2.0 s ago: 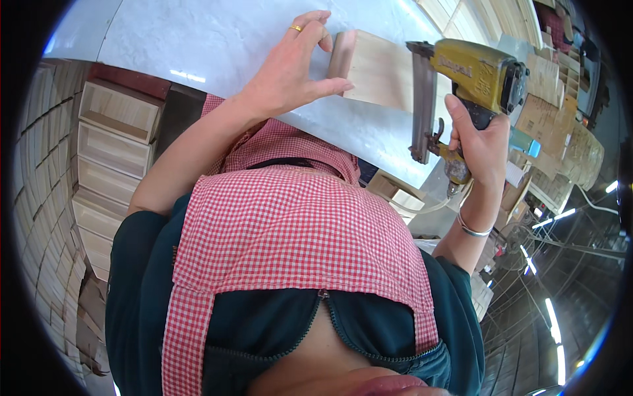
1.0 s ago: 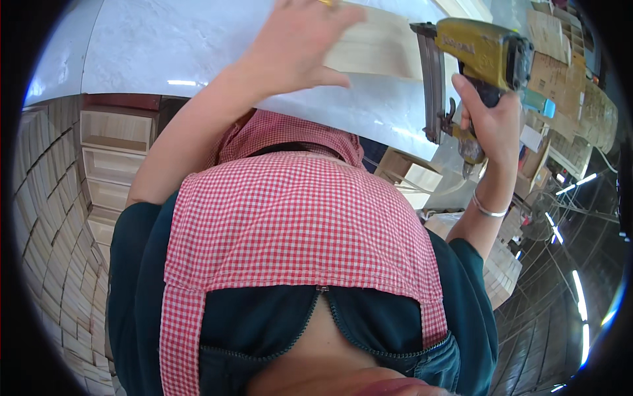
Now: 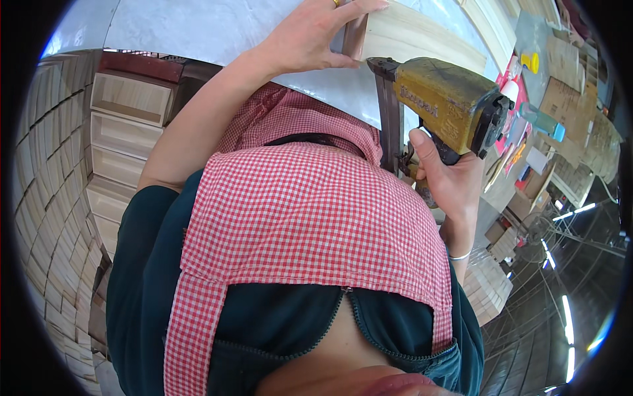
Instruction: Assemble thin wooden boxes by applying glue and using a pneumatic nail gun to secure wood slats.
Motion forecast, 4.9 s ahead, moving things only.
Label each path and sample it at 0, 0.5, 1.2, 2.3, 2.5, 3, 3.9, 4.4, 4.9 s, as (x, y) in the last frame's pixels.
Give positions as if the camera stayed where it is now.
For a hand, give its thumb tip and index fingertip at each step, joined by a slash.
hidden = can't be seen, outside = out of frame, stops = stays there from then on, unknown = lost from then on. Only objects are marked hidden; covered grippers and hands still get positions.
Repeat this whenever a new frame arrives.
yellow pneumatic nail gun: (442, 105) (440, 104) (501, 148) (477, 152) stops
thin wooden box with a bottom: (415, 40) (416, 39) (460, 1) (502, 29) (442, 63) (400, 36) (413, 43) (410, 34) (412, 36)
pliers with yellow handles: hidden hidden hidden (519, 193) (519, 193) (501, 163) (490, 154) (474, 142) (470, 113)
left hand: (358, 62)/(391, 5) (357, 64)/(387, 6) outside/(363, 12) (424, 69)/(473, 42) (429, 66)/(469, 51) (372, 31)/(397, 1) (407, 39)/(419, 11) (419, 32)/(406, 9) (422, 29)/(417, 15)
right hand: (410, 135)/(426, 119) (408, 137)/(427, 122) (481, 160)/(495, 158) (467, 74)/(506, 65) (442, 80)/(479, 59) (483, 162)/(484, 162) (493, 167)/(485, 168) (440, 139)/(454, 129) (432, 92)/(451, 81)

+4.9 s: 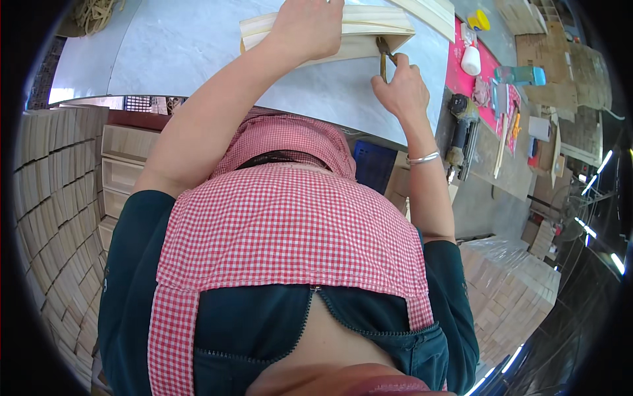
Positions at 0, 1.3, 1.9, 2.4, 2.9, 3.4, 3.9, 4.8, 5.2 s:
pliers with yellow handles: (385, 55) (395, 66) (393, 57) (397, 65) (393, 57) (392, 66) (399, 60) stops
left hand: (335, 22)/(328, 14) (332, 20)/(326, 11) (327, 31)/(322, 23) (327, 25)/(321, 16) (329, 27)/(323, 17) (333, 25)/(325, 14) (330, 27)/(323, 15) (327, 33)/(322, 13) (328, 33)/(322, 13)
right hand: (380, 78)/(396, 62) (379, 78)/(397, 65) (380, 68)/(393, 55) (368, 76)/(383, 64) (377, 67)/(390, 53) (369, 74)/(384, 62) (380, 67)/(392, 55) (372, 67)/(390, 57) (368, 61)/(385, 58)

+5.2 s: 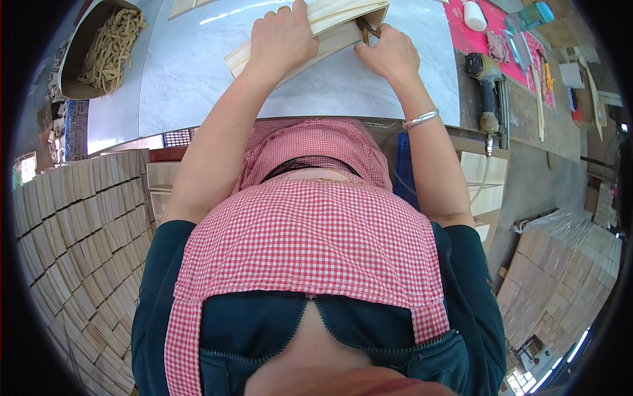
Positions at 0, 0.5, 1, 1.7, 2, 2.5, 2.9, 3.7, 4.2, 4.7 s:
thin wooden box with a bottom: (312, 34) (312, 34) (315, 37) (302, 42) (299, 42) (298, 33) (302, 11) (265, 49) (271, 45) (277, 41)
pliers with yellow handles: (367, 31) (366, 27) (375, 39) (376, 39) (381, 44) (436, 202) (522, 136) (524, 119) stops
left hand: (309, 33)/(296, 17) (307, 33)/(295, 17) (302, 35)/(297, 17) (345, 50)/(344, 34) (343, 47)/(344, 33) (348, 64)/(360, 46) (276, 38)/outside (198, 65)/(189, 48) (201, 49)/(206, 49) (204, 47)/(206, 41)
right hand: (362, 47)/(381, 39) (362, 44)/(378, 37) (371, 54)/(380, 42) (370, 56)/(378, 43) (374, 68)/(382, 54) (435, 213)/(453, 188) (520, 130)/(523, 134) (353, 27)/(351, 11) (237, 66)/(243, 12) (242, 64)/(252, 9)

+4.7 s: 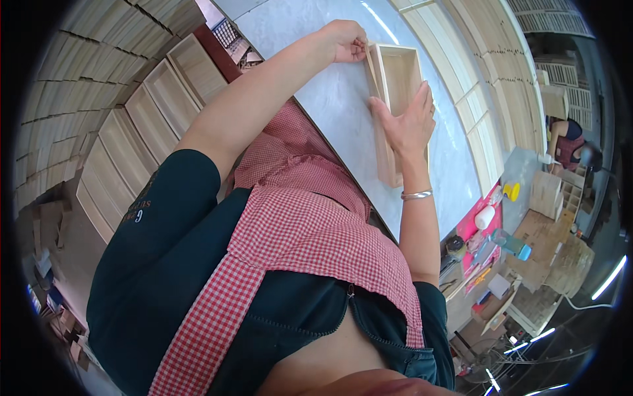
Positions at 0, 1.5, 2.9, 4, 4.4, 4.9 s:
thin wooden box with a bottom: (398, 111) (347, 84) (315, 81) (137, 139) (136, 140) (163, 115)
left hand: (364, 44)/(367, 38) (393, 74)/(407, 52) (280, 80)/(276, 67) (174, 160)/(171, 157) (169, 159)/(167, 158) (167, 170)/(161, 156)
right hand: (371, 101)/(423, 84) (398, 78)/(393, 81) (325, 117)/(333, 99) (301, 139)/(306, 120) (300, 143)/(306, 122) (326, 141)/(326, 120)

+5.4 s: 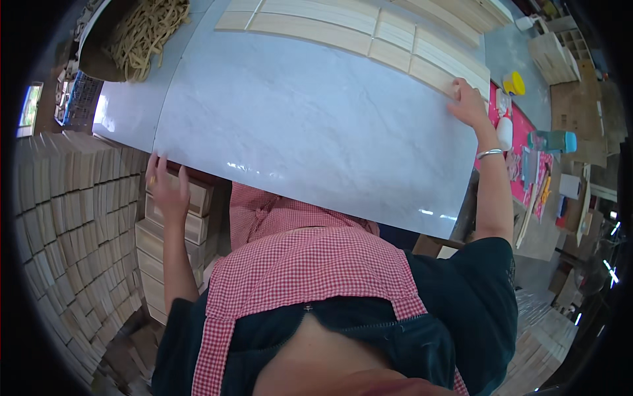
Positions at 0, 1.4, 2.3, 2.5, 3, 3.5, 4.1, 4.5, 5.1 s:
set of wooden side slats (open frame): (341, 42) (306, 97) (306, 108) (308, 106) (307, 109) (302, 111) (392, 124) (379, 138) (379, 139)
left hand: (180, 172)/(167, 153) (229, 102)/(234, 86) (246, 101)/(248, 89) (244, 124)/(241, 88) (237, 158)/(231, 96) (235, 155)/(228, 96) (317, 146)/(325, 98) (313, 160)/(321, 98) (204, 75)/(203, 78)
right hand: (456, 105)/(457, 87) (312, 140)/(314, 129) (304, 137)/(313, 129) (307, 139)/(309, 116) (368, 135)/(385, 80) (371, 141)/(374, 83) (442, 171)/(457, 125) (434, 180)/(455, 135) (425, 182)/(450, 135)

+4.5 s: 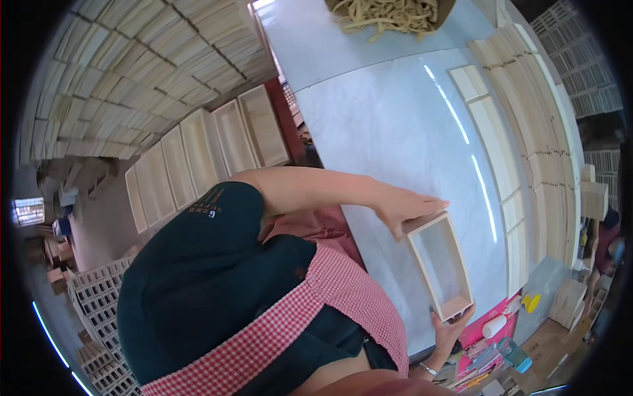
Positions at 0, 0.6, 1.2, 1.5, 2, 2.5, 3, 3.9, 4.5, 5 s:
set of wooden side slats (open frame): (440, 265) (435, 262) (437, 253) (438, 250) (436, 252) stops
tan rubber band: hidden (394, 77) (443, 263) (386, 173) (390, 168) (393, 173) (404, 178) (450, 266) (428, 260) (422, 263)
left hand: (394, 238)/(442, 209) (387, 88)/(383, 87) (437, 251)/(448, 250) (402, 174)/(416, 160) (381, 213)/(405, 197) (389, 212)/(407, 203) (393, 213)/(404, 203) (380, 221)/(429, 211) (393, 213)/(407, 197) (403, 204)/(415, 199)
right hand: (434, 315)/(472, 301) (430, 312)/(471, 299) (437, 314)/(473, 312) (429, 311)/(464, 309) (429, 306)/(469, 296) (431, 307)/(470, 295) (437, 314)/(471, 307) (425, 321)/(450, 323) (429, 311)/(440, 320) (436, 313)/(447, 308)

